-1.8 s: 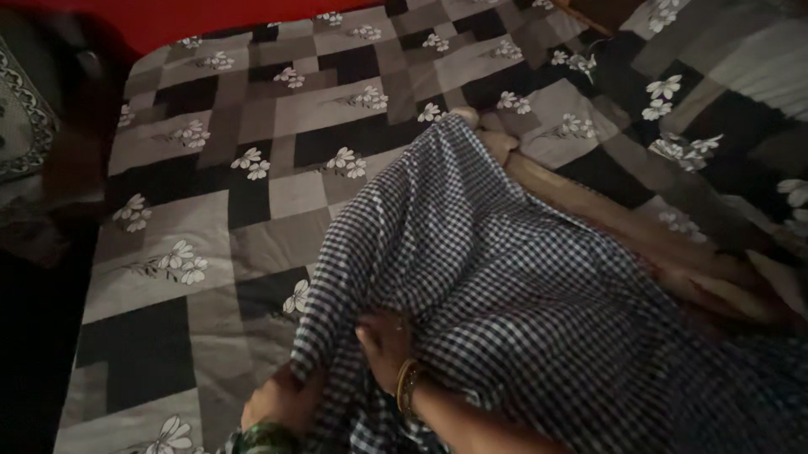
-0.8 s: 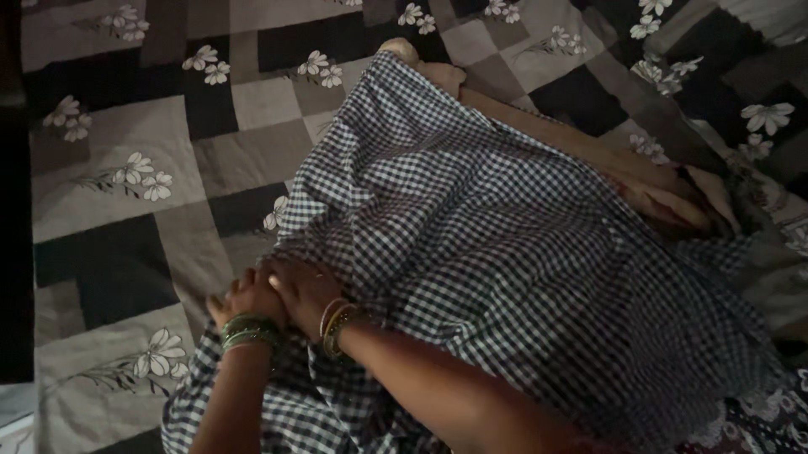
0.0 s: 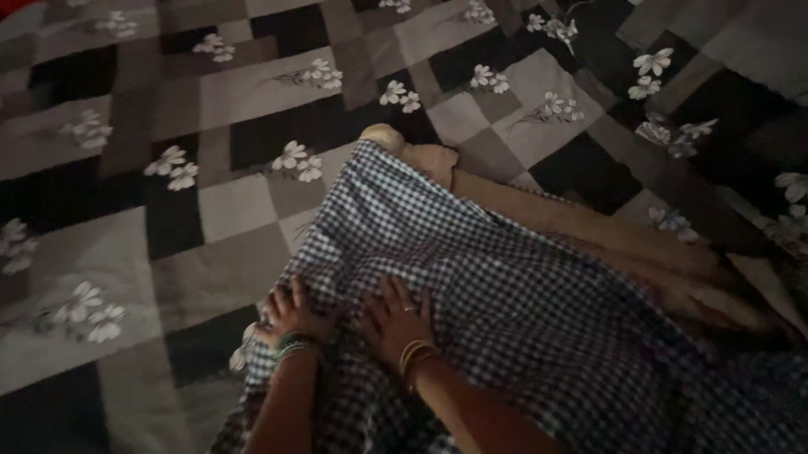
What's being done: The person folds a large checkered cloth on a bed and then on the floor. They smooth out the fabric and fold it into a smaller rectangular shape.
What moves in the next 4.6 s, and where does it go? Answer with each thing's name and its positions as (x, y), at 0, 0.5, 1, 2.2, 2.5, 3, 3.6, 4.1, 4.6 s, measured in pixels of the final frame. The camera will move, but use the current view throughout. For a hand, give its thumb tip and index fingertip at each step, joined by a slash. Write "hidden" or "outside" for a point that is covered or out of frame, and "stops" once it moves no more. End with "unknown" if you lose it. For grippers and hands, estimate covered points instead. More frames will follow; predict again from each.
black-and-white checkered cloth: (486, 322) (510, 326) (453, 338) outside outside outside outside outside outside
left hand: (346, 309)/(290, 277) (356, 305)/(313, 287) (186, 321)/(179, 332) outside outside outside outside outside outside
right hand: (360, 320)/(370, 294) (377, 315)/(383, 289) (204, 319)/(256, 252) outside outside outside outside outside outside

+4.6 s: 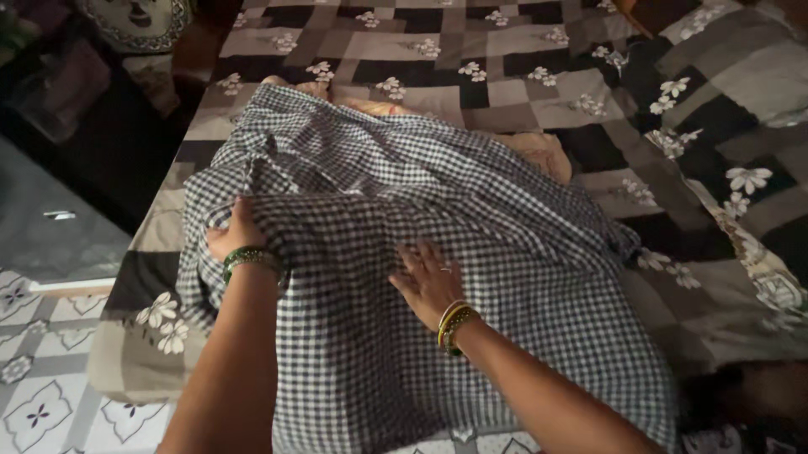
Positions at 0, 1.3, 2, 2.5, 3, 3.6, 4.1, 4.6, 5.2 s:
black-and-white checkered cloth: (423, 265) (387, 212) (400, 229) (419, 255) (437, 267) (473, 295) (459, 284) (430, 264) (420, 245)
left hand: (241, 199)/(229, 219) (321, 195)/(278, 173) (320, 194)/(280, 169) (298, 324)/(256, 304) (265, 403)/(287, 394) (250, 269)/(206, 251) (237, 271)/(240, 255) (344, 270)/(336, 270) (287, 156)/(290, 160)
right hand: (391, 275)/(402, 247) (371, 191)/(380, 182) (381, 190)/(386, 183) (400, 263)/(406, 245) (392, 323)/(393, 331) (305, 416)/(325, 389) (423, 165)/(436, 213) (418, 90)/(406, 109) (352, 162)/(355, 102)

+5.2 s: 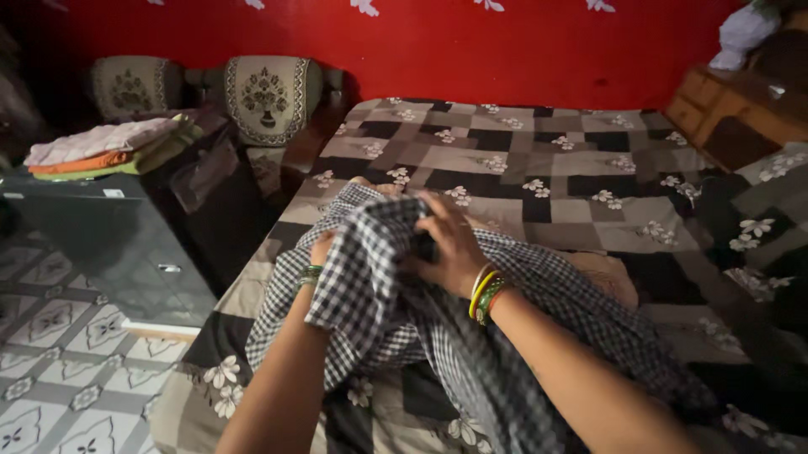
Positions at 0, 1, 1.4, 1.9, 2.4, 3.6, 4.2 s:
black-and-white checkered cloth: (454, 322) (447, 308) (468, 310) (459, 324) (475, 326) (460, 323) (473, 328)
left hand: (367, 242)/(368, 244) (278, 244)/(307, 249) (238, 234)/(254, 229) (266, 291)/(284, 281) (298, 286)/(316, 285) (283, 317)/(290, 315) (313, 322)/(321, 334)
right hand: (414, 259)/(421, 224) (295, 243)/(310, 233) (285, 211)/(292, 217) (283, 271)/(301, 273) (384, 262)/(391, 261) (341, 250)/(349, 261) (416, 285)/(428, 298)

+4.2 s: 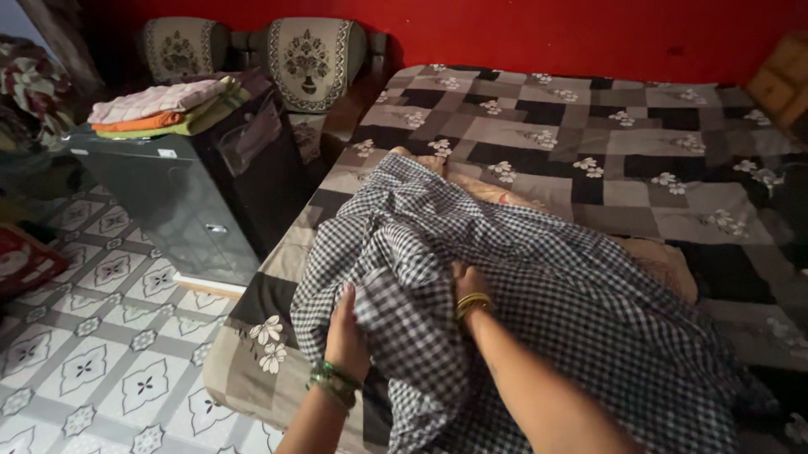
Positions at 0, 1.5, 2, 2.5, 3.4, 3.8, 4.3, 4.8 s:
black-and-white checkered cloth: (511, 309) (501, 309) (504, 309) (495, 311) (502, 320) (501, 311) (499, 292) (492, 294)
left hand: (352, 292)/(359, 304) (342, 335)/(339, 319) (334, 315)/(352, 310) (370, 263)/(358, 262) (358, 254)/(365, 248) (371, 251)/(376, 251) (367, 255)/(377, 255) (351, 270)/(358, 266)
right hand: (454, 262)/(465, 276) (368, 283)/(372, 271) (457, 249)/(463, 264) (408, 242)/(405, 242) (381, 273)/(399, 239) (441, 241)/(442, 252) (435, 247)/(429, 246) (408, 241)/(407, 247)

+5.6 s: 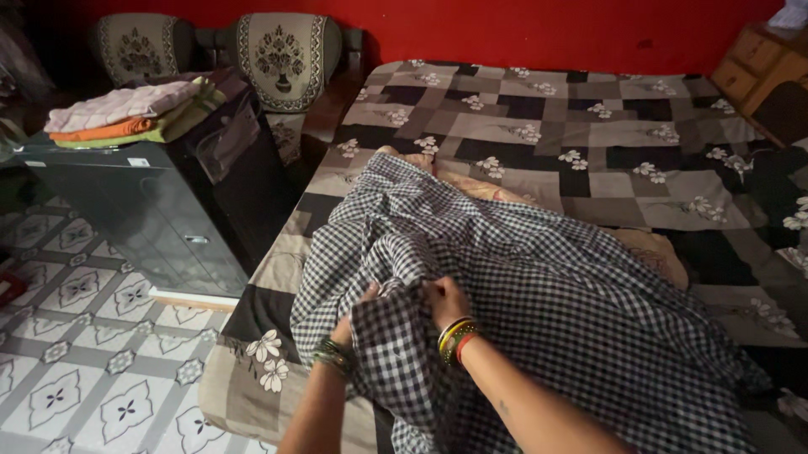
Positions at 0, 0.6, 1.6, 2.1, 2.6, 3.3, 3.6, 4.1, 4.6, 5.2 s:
black-and-white checkered cloth: (505, 303) (510, 311) (515, 300) (504, 332) (481, 335) (517, 355) (530, 351) (521, 330) (501, 349) (440, 396)
left hand: (384, 315)/(385, 302) (349, 316)/(356, 310) (411, 368)/(399, 361) (344, 304)/(365, 304) (301, 312)/(323, 313) (414, 379)/(412, 324) (422, 361)/(421, 338) (395, 365)/(391, 346) (331, 341)/(331, 321) (248, 399)/(256, 399)
right hand: (426, 284)/(434, 286) (444, 265)/(445, 276) (387, 277)/(409, 270) (381, 328)/(399, 300) (422, 367)/(426, 353) (446, 350)/(444, 341) (455, 385)/(458, 356) (450, 408)/(474, 379) (396, 355)/(412, 321) outside/(256, 425)

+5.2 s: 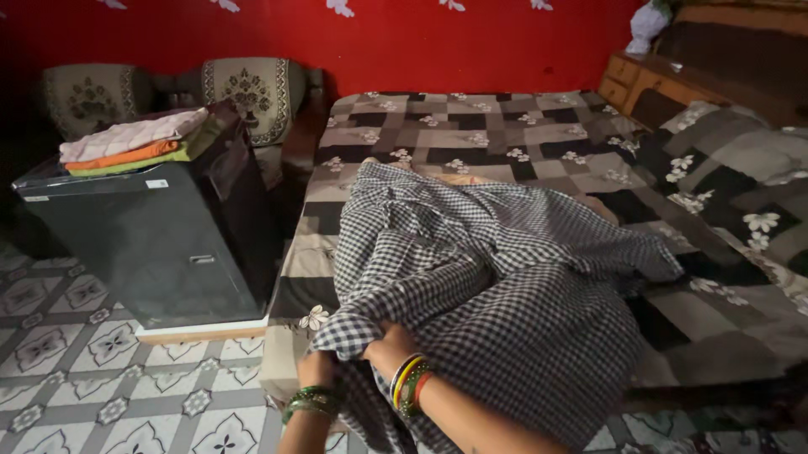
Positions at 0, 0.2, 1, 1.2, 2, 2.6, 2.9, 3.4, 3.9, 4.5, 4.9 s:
black-and-white checkered cloth: (486, 290) (464, 289) (432, 341) (426, 372) (363, 436) outside outside outside outside outside outside
left hand: (328, 346)/(331, 349) (329, 346)/(330, 355) (296, 411)/(298, 399) outside/(272, 444) outside outside outside outside outside outside outside
right hand: (365, 353)/(370, 329) (371, 350)/(380, 329) outside/(358, 404) outside/(320, 450) outside outside outside outside outside outside outside

